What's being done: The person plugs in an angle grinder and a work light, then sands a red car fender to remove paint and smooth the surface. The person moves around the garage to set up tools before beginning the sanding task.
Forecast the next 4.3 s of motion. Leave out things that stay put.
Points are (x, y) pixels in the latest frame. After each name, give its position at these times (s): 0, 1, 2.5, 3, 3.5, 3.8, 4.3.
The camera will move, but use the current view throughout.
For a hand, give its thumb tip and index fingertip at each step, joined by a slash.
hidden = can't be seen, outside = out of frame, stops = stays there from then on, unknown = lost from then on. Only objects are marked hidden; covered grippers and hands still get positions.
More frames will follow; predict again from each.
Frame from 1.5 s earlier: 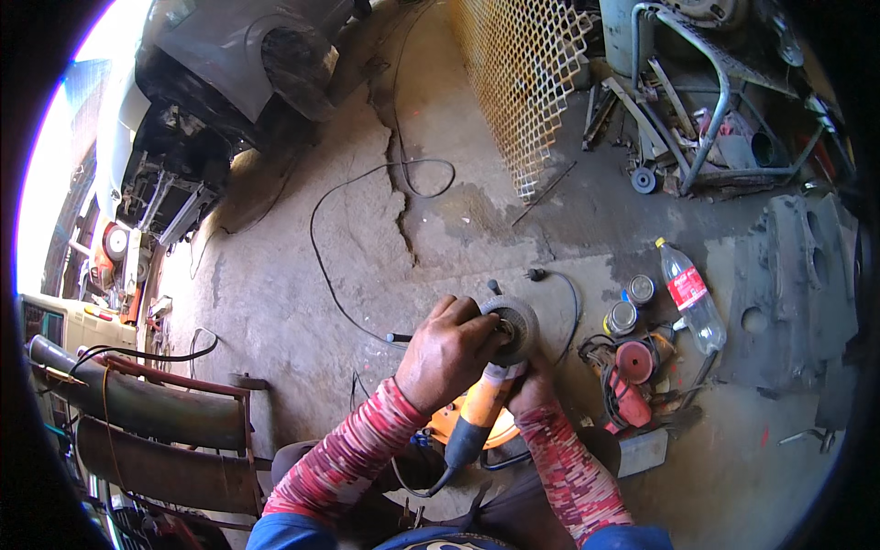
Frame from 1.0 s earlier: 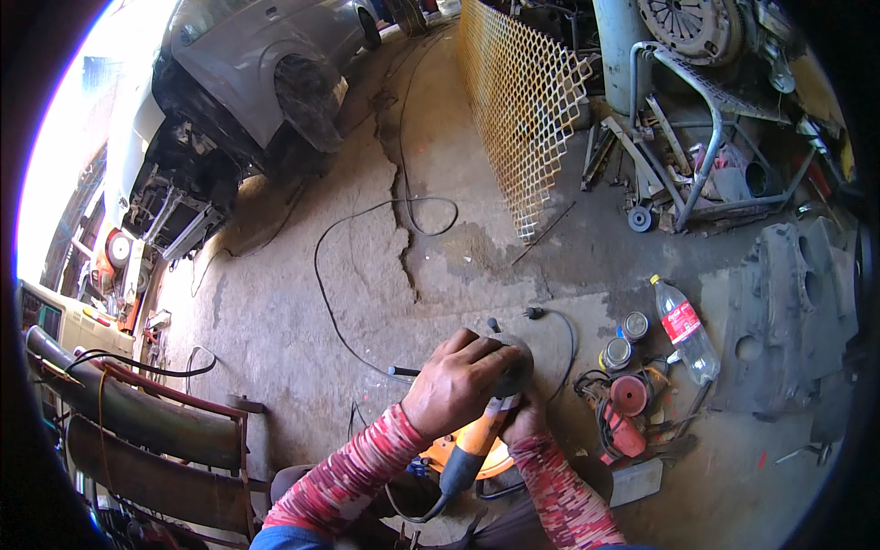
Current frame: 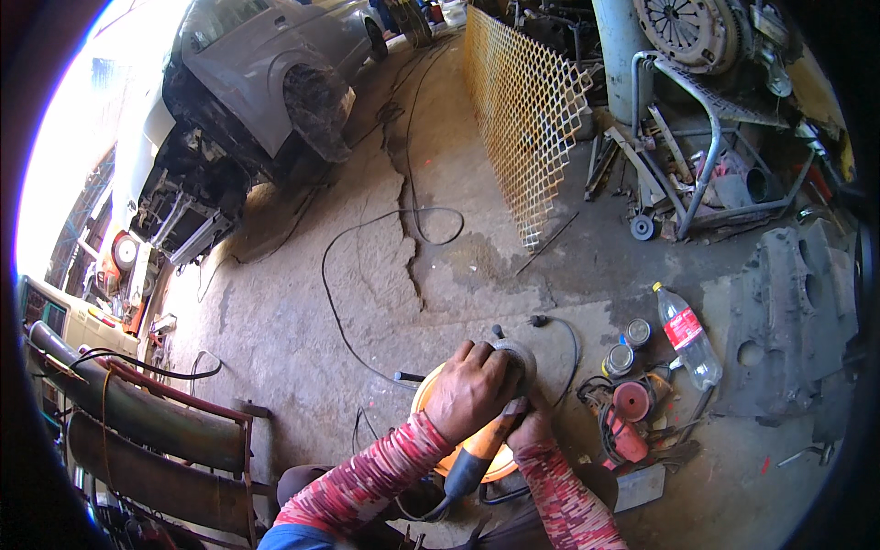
orange and black angle grinder: (488, 433) (488, 430) (483, 429) (483, 451) (507, 398) (520, 390) (605, 380)
left hand: (509, 379)/(508, 366) (507, 379)/(513, 356) (518, 380)/(493, 333) (523, 410)/(528, 354) (497, 461)/(473, 418) (511, 447)/(500, 402) (456, 418)/(461, 423)
right hand: (527, 380)/(513, 371) (537, 375)/(511, 363) (524, 373)/(502, 360) (503, 393)/(492, 362) (560, 365)/(519, 356) (524, 382)/(506, 374) (641, 380)/(581, 360)

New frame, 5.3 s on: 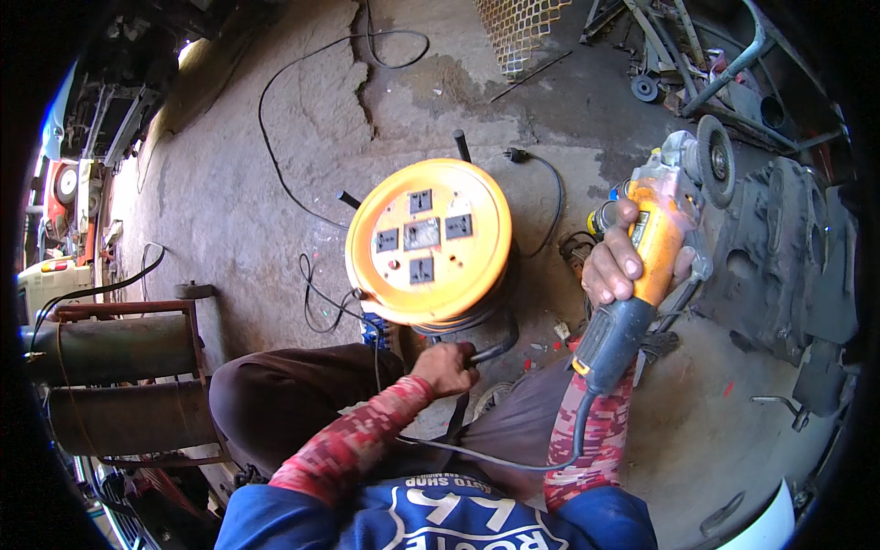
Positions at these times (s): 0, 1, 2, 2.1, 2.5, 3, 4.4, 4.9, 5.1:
orange and black angle grinder: (656, 250) (542, 195) (496, 216) (482, 225) (519, 184) (576, 308) hidden hidden hidden
orange extension cable reel: (432, 247) (317, 149) (284, 150) (282, 152) (277, 164) (306, 151) hidden hidden hidden
left hand: (474, 373)/(466, 361) (327, 191)/(310, 202) (284, 219)/(273, 229) (285, 221)/(273, 228) (277, 235)/(258, 240) (319, 278)/(316, 269) unknown
right hand: (700, 262)/(635, 211) (558, 182)/(526, 165) (492, 205)/(494, 199) (480, 212)/(479, 207) (527, 180)/(511, 173) (588, 325)/(565, 249) unknown

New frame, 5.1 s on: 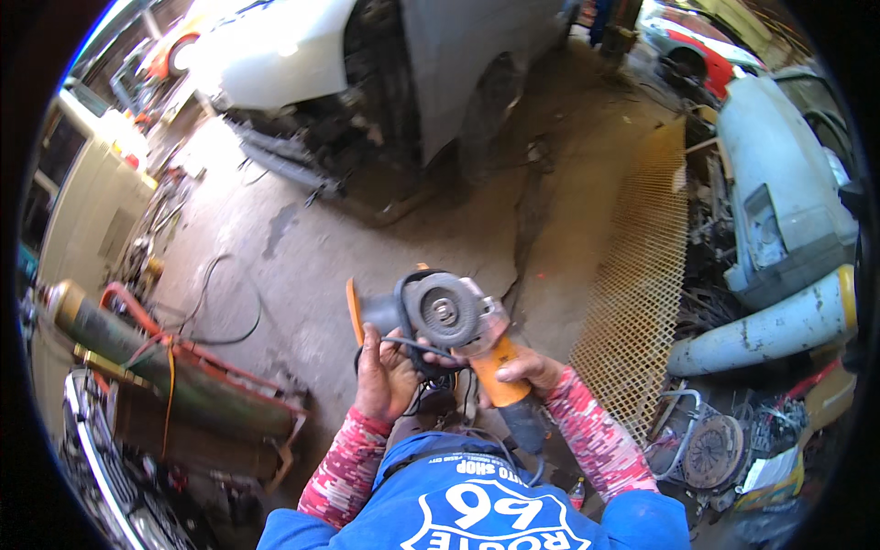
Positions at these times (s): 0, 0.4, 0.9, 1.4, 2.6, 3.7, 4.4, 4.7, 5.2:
orange and black angle grinder: (492, 362) (537, 207) (622, 128) (634, 90) (689, 51) (704, 41) (712, 49) (721, 54) (739, 65)
orange extension cable reel: (392, 319) (476, 175) (584, 118) (624, 78) (597, 72) (635, 58) (658, 55) (670, 58) (688, 62)
left hand: (372, 326)/(415, 330) (482, 197)/(495, 197) (583, 122)/(591, 127) (592, 86)/(586, 88) (585, 59)/(588, 61) (636, 56)/(634, 60) (661, 55)/(658, 58) (676, 59)/(673, 61) (695, 68)/(692, 70)
right hand: (504, 375)/(460, 357) (547, 205)/(513, 208) (631, 127)/(608, 125) (640, 87)/(621, 90) (691, 51)/(685, 51) (704, 41)/(704, 41) (711, 47)/(712, 50) (720, 53)/(720, 53) (738, 63)/(741, 67)

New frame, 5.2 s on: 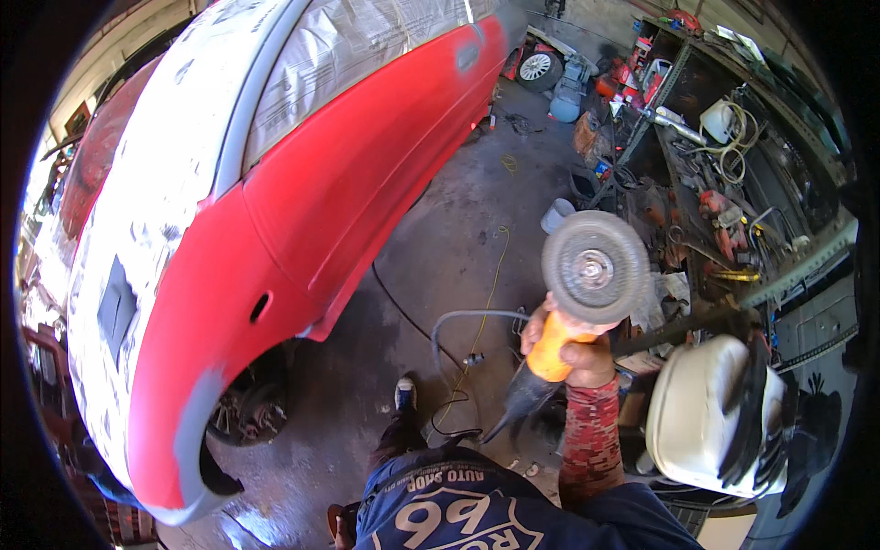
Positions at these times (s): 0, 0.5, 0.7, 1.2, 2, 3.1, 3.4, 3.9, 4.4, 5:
orange and black angle grinder: (564, 338) (598, 153) (598, 113) (597, 55) (604, 54) (586, 20) (570, 17) (546, 6) (521, 2) (496, 7)
orange extension cable reel: (346, 522) (337, 408) (357, 366) (417, 248) (486, 163) (526, 107) (533, 98) (533, 85) (527, 76) (521, 67)
left hand: (352, 482)/(354, 483) (342, 364)/(343, 373) (362, 323)/(360, 335) (426, 224)/(421, 237) (495, 151)/(491, 162) (531, 100)/(529, 108) (533, 93)/(532, 100) (540, 81)/(540, 88) (540, 70)/(543, 77) (526, 63)/(532, 69)
right hand: (567, 355)/(549, 296) (604, 148)/(611, 133) (602, 111)/(611, 101) (597, 52)/(603, 49) (604, 51)/(607, 50) (588, 17)/(586, 15) (572, 14)/(570, 12) (548, 3)/(542, 3) outside (496, 5)/(491, 7)

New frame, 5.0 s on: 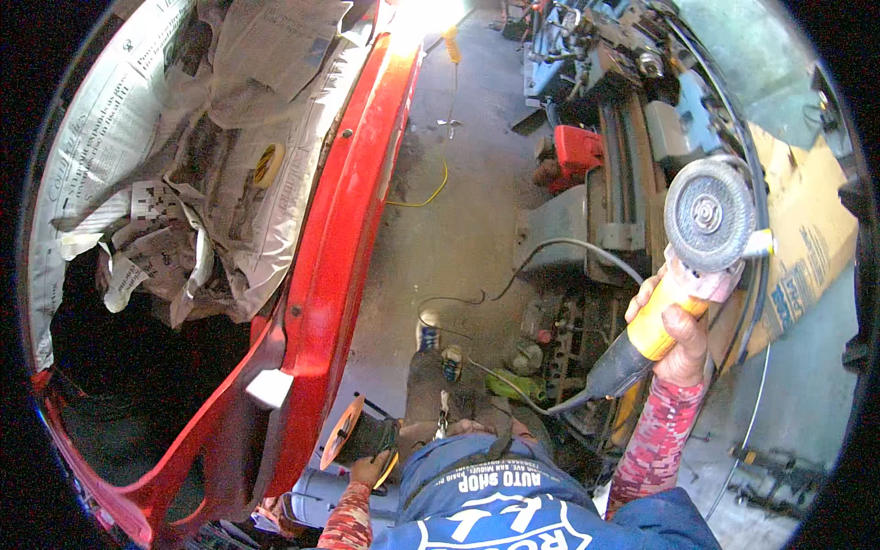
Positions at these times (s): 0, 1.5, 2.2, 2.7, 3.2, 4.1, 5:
orange and black angle grinder: (665, 311) (575, 271) (570, 227) (514, 252) (482, 252) (474, 265) (474, 265)
orange extension cable reel: (360, 437) (415, 264) stops
black power cord with plug: hidden (484, 263) (496, 221) (451, 253) (424, 268) (406, 283) (416, 248)
left hand: (387, 454)/(379, 465) (480, 273)/(473, 277) (494, 284)/(499, 313) (462, 321)/(465, 326) (463, 332)/(462, 339) (388, 281)/(397, 281) (412, 250)/(405, 252)
right hand: (673, 310)/(663, 258) (583, 267)/(573, 257) (573, 223)/(560, 221) (513, 242)/(506, 251) (486, 250)/(474, 261) (429, 307)/(422, 311) (412, 357)/(415, 358)

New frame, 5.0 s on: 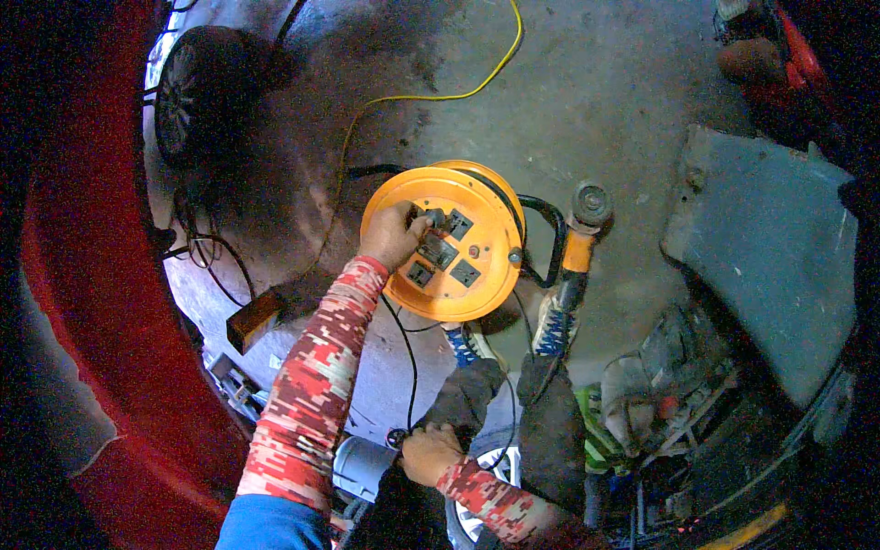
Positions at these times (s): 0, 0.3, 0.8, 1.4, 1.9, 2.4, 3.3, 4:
black power cord with plug: (432, 220) (438, 223) (440, 225) (439, 225) (443, 222) (461, 228) (450, 230) hidden
left hand: (428, 220)/(417, 219) (435, 230)/(424, 221) (438, 232)/(429, 223) (438, 234)/(427, 226) (435, 230)/(428, 219) (450, 232)/(448, 223) (477, 309)/(458, 283) outside/(386, 516)
right hand: (405, 461)/(418, 450) (401, 457)/(408, 447) (401, 458)/(409, 448) (394, 452)/(410, 442) (398, 448)/(406, 440) (389, 446)/(408, 437) (452, 430)/(460, 416) unknown

